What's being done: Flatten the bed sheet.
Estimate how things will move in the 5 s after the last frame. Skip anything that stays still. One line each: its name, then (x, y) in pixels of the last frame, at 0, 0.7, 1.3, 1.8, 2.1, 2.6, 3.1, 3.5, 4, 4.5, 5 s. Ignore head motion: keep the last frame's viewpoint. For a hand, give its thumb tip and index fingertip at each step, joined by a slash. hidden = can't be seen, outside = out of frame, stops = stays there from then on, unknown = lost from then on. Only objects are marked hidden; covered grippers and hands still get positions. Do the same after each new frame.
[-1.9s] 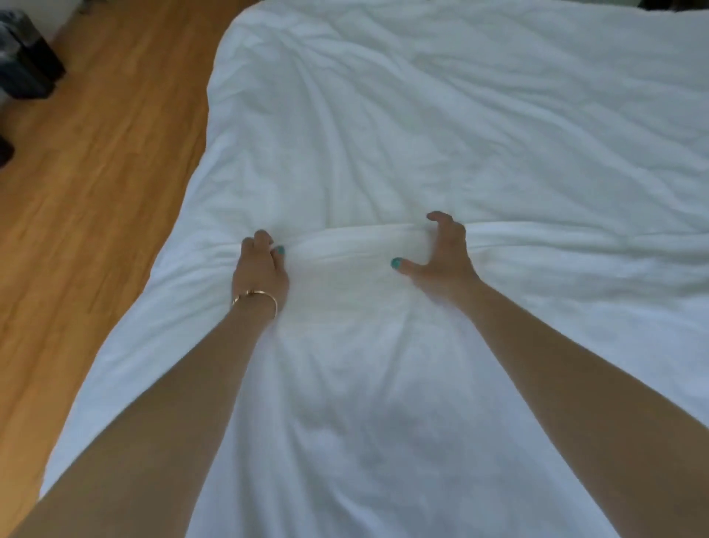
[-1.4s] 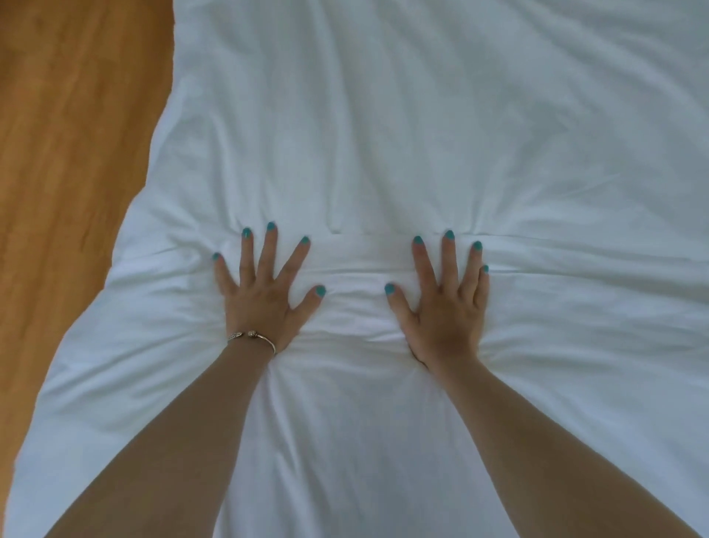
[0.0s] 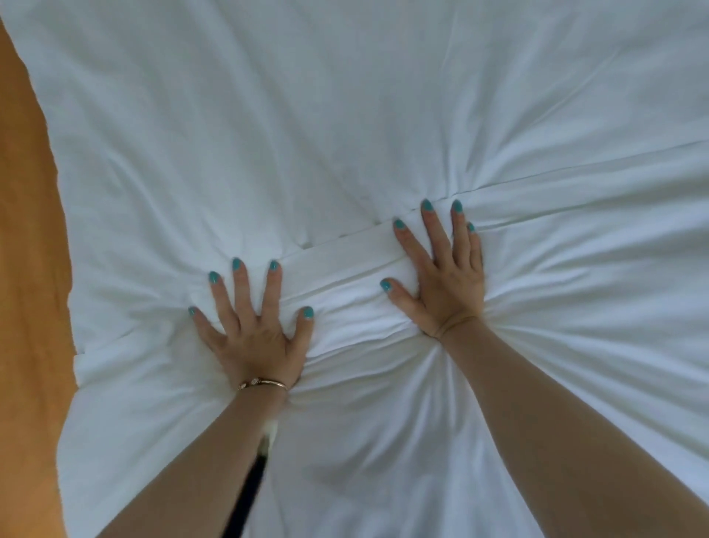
white bed sheet (duvet): (371, 266) (339, 368) (342, 350) (339, 432) (328, 472) (239, 537) (232, 464) outside outside outside (219, 490)
left hand: (303, 307)/(270, 263) (279, 424)/(246, 381) (276, 420)/(248, 376) (267, 459)/(248, 396) outside/(227, 507) outside (109, 423)/(103, 342) (68, 465)/(84, 436) outside outside outside
right hand: (384, 274)/(399, 218) (387, 276)/(400, 219) (364, 370)/(356, 296) outside outside outside outside outside outside outside outside

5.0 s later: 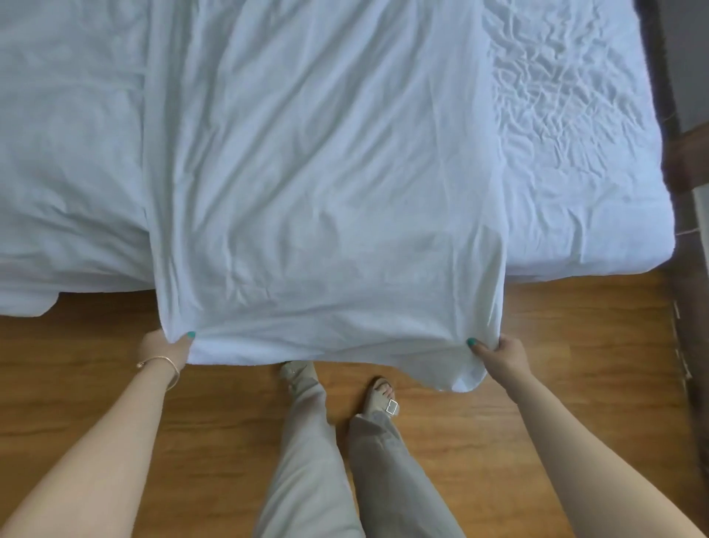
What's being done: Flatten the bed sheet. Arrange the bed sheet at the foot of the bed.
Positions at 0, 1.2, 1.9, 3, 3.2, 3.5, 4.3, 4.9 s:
white bed sheet (duvet): (299, 155) (293, 238) (270, 252) (284, 276) (276, 272) (272, 228) (227, 58) (227, 58)
left hand: (194, 336)/(181, 346) (201, 411)/(200, 428) (150, 432)/(152, 446) (167, 459)/(155, 437) (150, 467)/(151, 454) (170, 481)/(184, 473) outside outside
right hand: (471, 345)/(475, 343) (468, 423)/(472, 391) (514, 431)/(528, 405) (539, 472)/(516, 450) (523, 438)/(513, 438) (485, 469)/(482, 461) outside outside

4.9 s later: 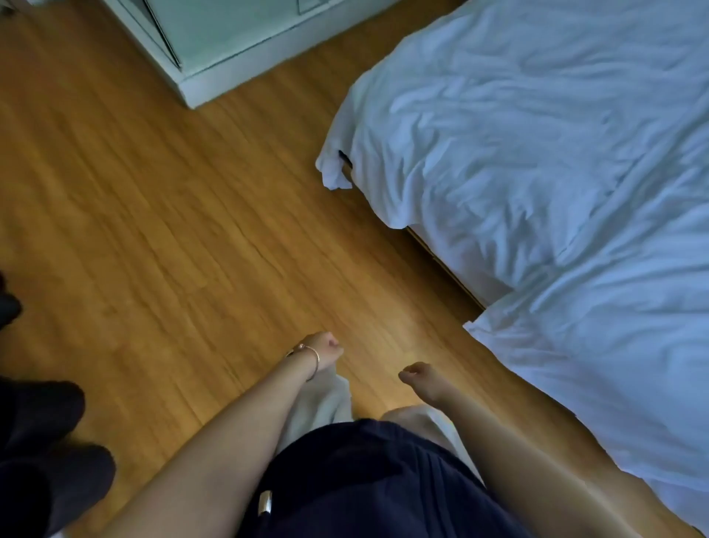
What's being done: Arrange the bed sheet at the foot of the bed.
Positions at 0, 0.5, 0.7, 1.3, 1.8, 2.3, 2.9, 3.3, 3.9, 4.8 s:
white bed sheet (duvet): (576, 200) (576, 200) (576, 200) (576, 200) (512, 45) (495, 44) (493, 25) (484, 10) outside (579, 8)
left hand: (343, 347)/(340, 353) (335, 224)/(340, 232) (334, 165)/(337, 175) (396, 54)/(393, 53) (417, 59)/(406, 55) (399, 57)/(391, 67) (384, 36)/(383, 43) (352, 29)/(360, 36) (367, 5)/(368, 14) outside
right hand: (399, 374)/(404, 375) (374, 218)/(383, 232) (384, 172)/(390, 175) (397, 73)/(414, 82) (377, 72)/(401, 83) (361, 65)/(390, 76) (356, 48)/(367, 46) (348, 38)/(347, 37) (316, 31)/(315, 25) (476, 123)/(483, 122)

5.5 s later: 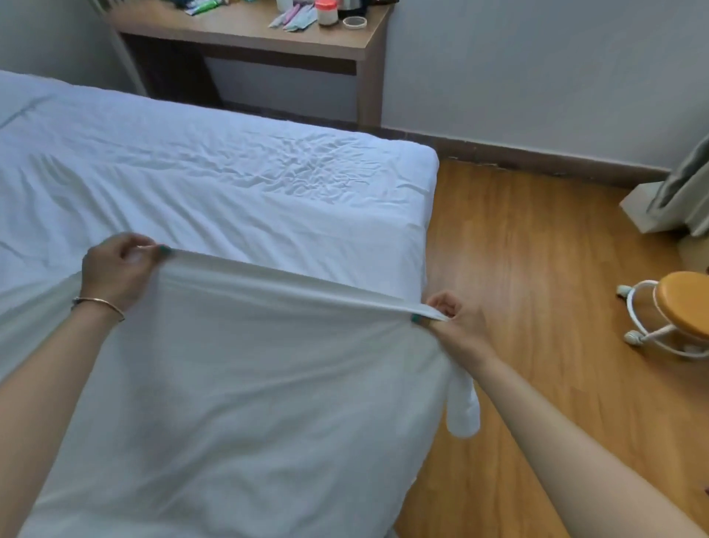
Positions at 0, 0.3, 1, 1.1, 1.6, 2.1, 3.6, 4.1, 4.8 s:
white bed sheet (duvet): (233, 355) (292, 253) (330, 257) (330, 262) (303, 266) (254, 326) (360, 347) (391, 325) outside
left hand: (171, 252)/(158, 251) (249, 125)/(240, 128) (275, 186)/(271, 191) (281, 193)/(275, 203) (376, 227)/(359, 219) (325, 390)/(287, 398) (483, 534)/outside outside outside
right hand: (410, 319)/(425, 314) (430, 198)/(446, 201) (419, 234)/(424, 229) (416, 234)/(423, 238) (459, 250)/(458, 248) (378, 345)/(360, 331) (506, 288)/(500, 279) (535, 242)/(531, 238) (544, 433)/(515, 413)

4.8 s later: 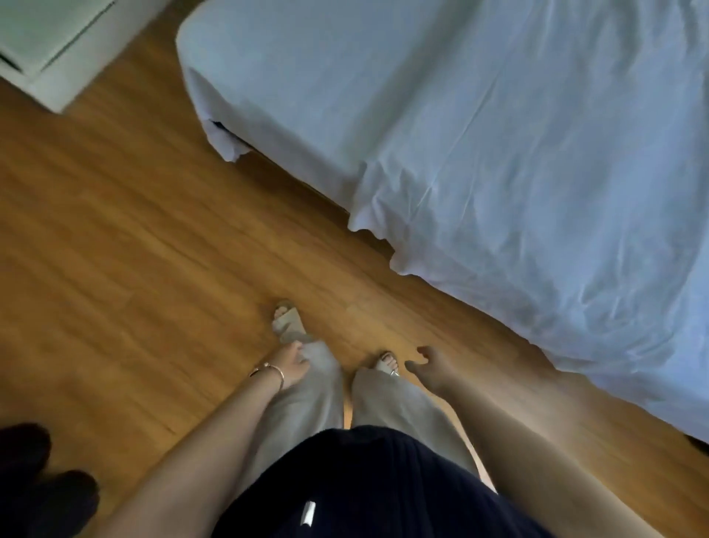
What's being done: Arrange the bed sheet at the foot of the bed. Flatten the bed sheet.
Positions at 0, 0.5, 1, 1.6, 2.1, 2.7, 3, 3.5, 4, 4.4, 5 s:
white bed sheet (duvet): (543, 166) (543, 166) (543, 166) (543, 166) (543, 166) (543, 166) (543, 166) (543, 166) (543, 166) (543, 166) outside
left hand: (307, 363)/(304, 352) (201, 270)/(208, 275) (69, 157)/(80, 171) outside outside outside outside outside outside outside outside
right hand: (406, 363)/(421, 355) (251, 248)/(273, 250) (68, 129)/(99, 143) outside/(42, 9) outside outside outside outside outside outside outside

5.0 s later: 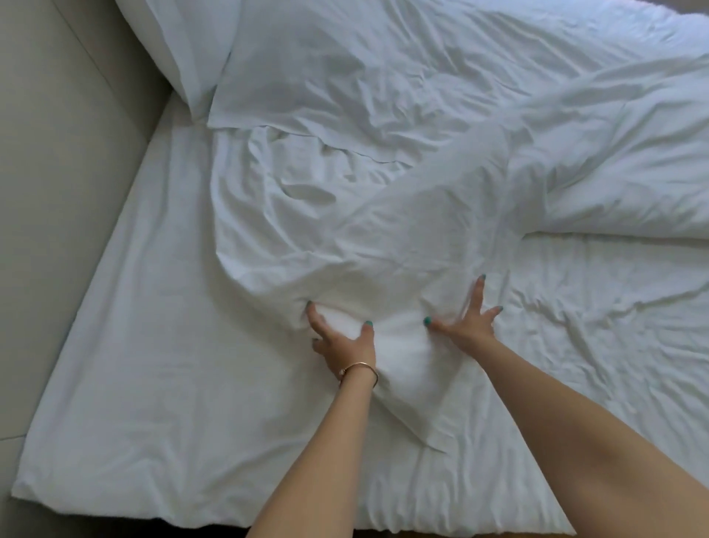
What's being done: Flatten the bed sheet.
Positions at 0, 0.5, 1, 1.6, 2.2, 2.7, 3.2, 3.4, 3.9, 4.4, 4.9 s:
white bed sheet (duvet): (465, 211) (522, 144) (552, 49) (494, 66) (507, 46) (492, 85) (417, 35) outside (373, 17) (369, 32) (379, 62)
left hand: (368, 324)/(313, 302) (340, 268)/(306, 205) (361, 97)/outside (392, 79)/(393, 36) (359, 44)/outside (368, 78)/(404, 26) outside outside outside outside (369, 9)/outside
right hand: (423, 317)/(484, 277) (403, 281)/(480, 232) (415, 113)/(447, 47) (447, 143)/(436, 88) (474, 6)/outside (414, 87)/(434, 63) outside outside outside (374, 34)/(383, 14) (384, 32)/(387, 19)

